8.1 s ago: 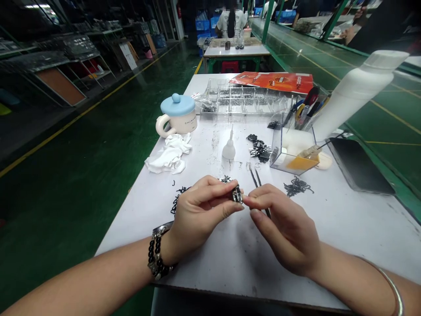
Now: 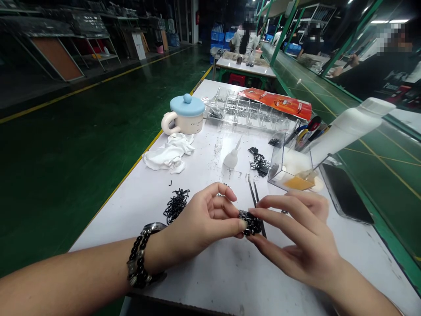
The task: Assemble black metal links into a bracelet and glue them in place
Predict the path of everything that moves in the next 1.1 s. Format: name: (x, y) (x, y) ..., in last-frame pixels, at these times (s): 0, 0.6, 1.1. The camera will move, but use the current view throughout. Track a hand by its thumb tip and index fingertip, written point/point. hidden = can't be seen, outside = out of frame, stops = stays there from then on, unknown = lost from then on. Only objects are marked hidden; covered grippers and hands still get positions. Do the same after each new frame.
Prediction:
left hand: (253, 227)/(233, 202) (254, 229)/(243, 206) (254, 233)/(231, 214)

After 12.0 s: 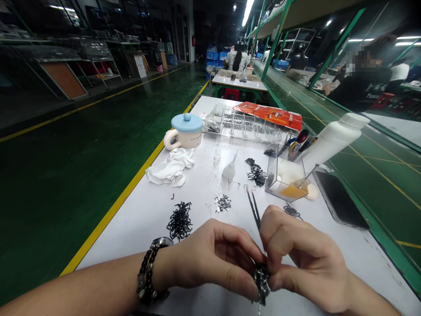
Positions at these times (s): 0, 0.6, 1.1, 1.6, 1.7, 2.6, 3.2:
black metal link bracelet assembly: (261, 283) (261, 284) (261, 286) (263, 296) (263, 297) (263, 284) (246, 236)
left hand: (259, 305)/(264, 267) (254, 303)/(262, 264) (257, 308)/(263, 272) outside/(275, 287) outside/(276, 286) (263, 284)/(275, 272) (242, 231)/(254, 225)
right hand: (265, 279)/(275, 273) (267, 276)/(276, 273) (262, 279)/(268, 264) outside/(257, 292) outside/(256, 289) (280, 285)/(249, 251) (290, 218)/(288, 220)

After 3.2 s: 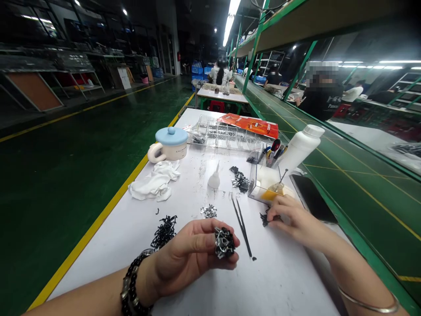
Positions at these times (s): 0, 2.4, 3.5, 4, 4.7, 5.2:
black metal link bracelet assembly: (224, 243) (220, 236) (226, 236) (228, 238) (225, 236) (221, 228)
left hand: (219, 239)/(232, 232) (220, 232)/(226, 230) (224, 234)/(230, 227) (227, 237)/(230, 227) (223, 234)/(229, 229) (221, 226)/(231, 222)

